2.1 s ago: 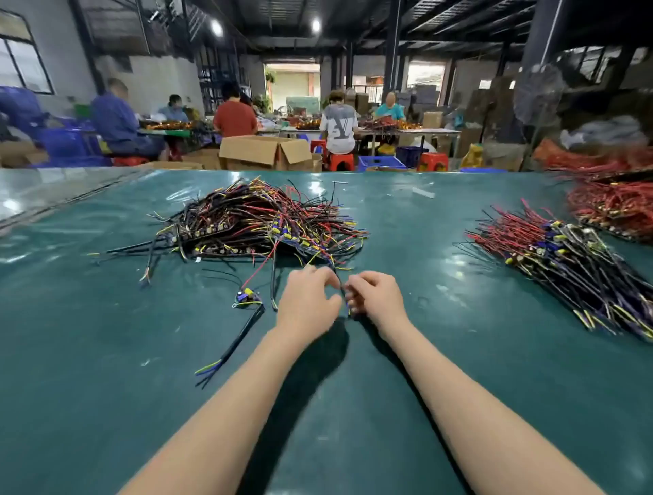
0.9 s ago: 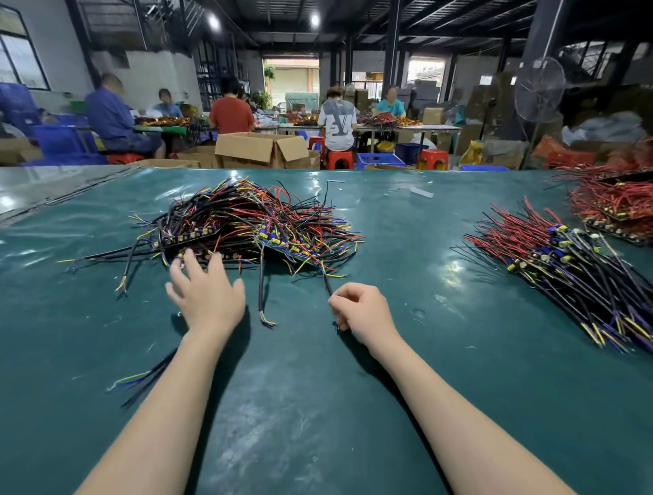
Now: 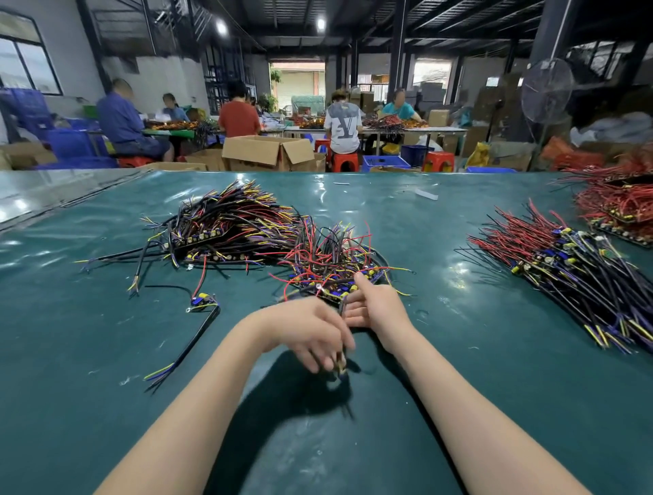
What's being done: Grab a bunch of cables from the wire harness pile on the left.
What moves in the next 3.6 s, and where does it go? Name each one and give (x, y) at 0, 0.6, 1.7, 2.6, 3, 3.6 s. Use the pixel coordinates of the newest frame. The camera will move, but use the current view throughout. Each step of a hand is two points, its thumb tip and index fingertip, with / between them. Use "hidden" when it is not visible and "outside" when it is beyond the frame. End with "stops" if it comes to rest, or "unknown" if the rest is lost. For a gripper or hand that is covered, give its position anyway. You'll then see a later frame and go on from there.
bunch of wired circuit boards: (332, 270) (337, 270) (353, 270) (345, 278) (344, 280) (344, 283)
left hand: (337, 346)/(353, 352) (306, 264)/(299, 265) (328, 304)/(333, 270) (302, 273)/(315, 277) (294, 281)/(299, 276) (312, 273)/(323, 283)
right hand: (350, 276)/(345, 300) (354, 297)/(358, 273) (390, 258)/(380, 262) (378, 252)/(371, 266) (381, 254)/(362, 252) (380, 263)/(356, 264)

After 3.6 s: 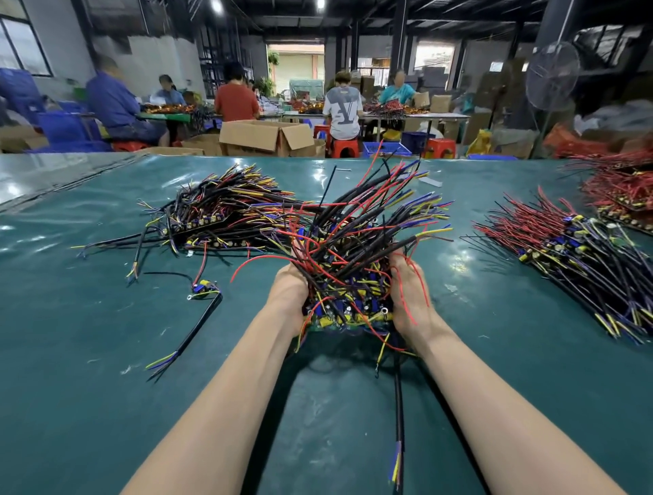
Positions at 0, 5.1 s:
bunch of wired circuit boards: (349, 270) (367, 242)
left hand: (317, 261)/(328, 271) (303, 234)/(309, 264)
right hand: (387, 250)/(362, 251) (361, 272)/(344, 265)

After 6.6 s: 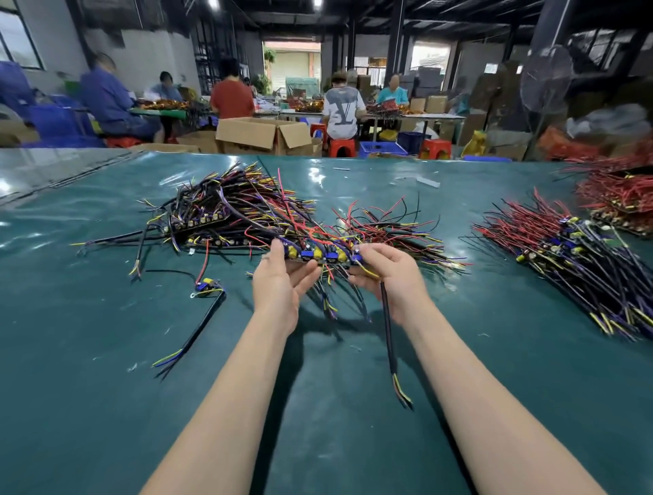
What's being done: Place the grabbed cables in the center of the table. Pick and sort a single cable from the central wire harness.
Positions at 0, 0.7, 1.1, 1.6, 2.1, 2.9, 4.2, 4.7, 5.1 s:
strip of wired circuit boards: (316, 254) (303, 265) (300, 266) (297, 267) (289, 266) (289, 269) (267, 298) stops
small driver board with cable leads: (356, 256) (349, 271) (346, 276) (340, 277) (336, 279) (335, 281) (328, 295) (333, 286) (333, 289)
left hand: (278, 236)/(291, 247) (342, 269)/(326, 268) (337, 273)/(332, 269) (332, 273)/(332, 272) (330, 270)/(334, 277) (324, 267)/(326, 274) (316, 312)/(320, 318) (338, 294)/(347, 294) (322, 301)/(342, 290)
right hand: (356, 247)/(352, 251) (340, 266)/(343, 270) (334, 272)/(343, 279) (336, 268)/(339, 275) (334, 280)/(338, 283) (328, 279)/(335, 285) (339, 299)/(322, 279) (337, 274)/(336, 280) (336, 279)/(343, 276)

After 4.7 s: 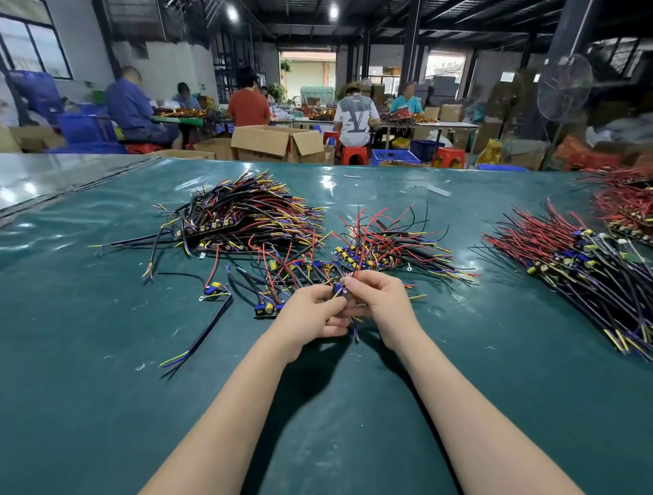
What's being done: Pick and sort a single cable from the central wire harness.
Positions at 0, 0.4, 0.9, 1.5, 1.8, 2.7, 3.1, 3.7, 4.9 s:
small driver board with cable leads: (339, 293) (338, 296) (335, 300) (336, 306) (336, 319) (330, 309) (327, 309) (327, 310) (324, 315)
left hand: (343, 301)/(353, 302) (327, 308)/(348, 298) (345, 312)/(348, 294) (347, 308)/(339, 304) (345, 323)/(337, 319) (341, 293)/(342, 297) (338, 299)/(346, 299) (335, 302)/(337, 311) (341, 300)/(348, 310)
right hand: (343, 281)/(342, 287) (342, 286)/(349, 283) (341, 287)/(345, 285) (340, 292)/(342, 291) (354, 282)/(361, 280) (345, 278)/(341, 277) (334, 288)/(333, 282) (341, 282)/(337, 284) (402, 255)/(392, 262)

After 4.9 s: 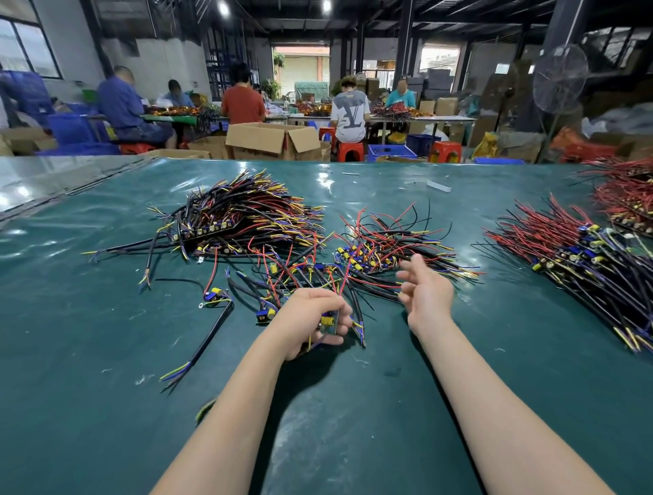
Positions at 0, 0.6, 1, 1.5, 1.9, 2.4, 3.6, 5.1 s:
small driver board with cable leads: (329, 320) (331, 335) (336, 343) (337, 335) (345, 343) (324, 314) (330, 328) (329, 337)
left hand: (345, 304)/(353, 315) (348, 326)/(353, 338) (359, 332)/(364, 347) (349, 320)/(354, 323) (362, 330)/(366, 331) (333, 297)/(338, 295) (335, 321)/(344, 331) (351, 325)/(356, 340)
right hand: (406, 255)/(396, 263) (366, 275)/(373, 284) (393, 264)/(401, 263) (415, 257)/(416, 257) (418, 263)/(418, 265) (390, 265)/(381, 273) (381, 265)/(377, 264) (374, 267)/(379, 270)

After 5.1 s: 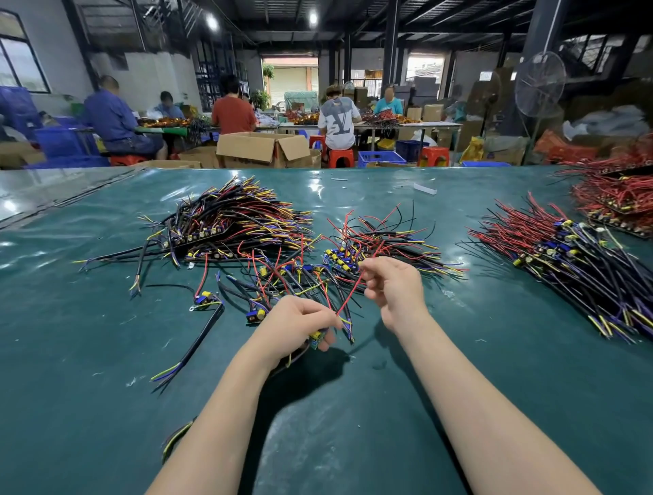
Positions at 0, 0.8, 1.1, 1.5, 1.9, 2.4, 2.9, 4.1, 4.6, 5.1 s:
small driver board with cable leads: (317, 334) (295, 277) (299, 274) (299, 276) (296, 273) (306, 262) (311, 259) (307, 262) (309, 264) (303, 268)
left hand: (338, 321)/(343, 335) (290, 268)/(287, 259) (294, 265)/(292, 262) (293, 262)/(293, 261) (291, 259)/(291, 260) (314, 271)/(322, 283) (316, 276)/(326, 282) (315, 274)/(310, 266) (312, 274)/(308, 275) (314, 277)/(310, 275)
right hand: (360, 265)/(364, 268) (311, 292)/(310, 288) (324, 280)/(324, 290) (313, 295)/(315, 299) (308, 296)/(314, 302) (312, 295)/(315, 297) (315, 279)/(314, 290) (312, 289)/(314, 292) (319, 285)/(320, 286) (312, 285)/(311, 294)

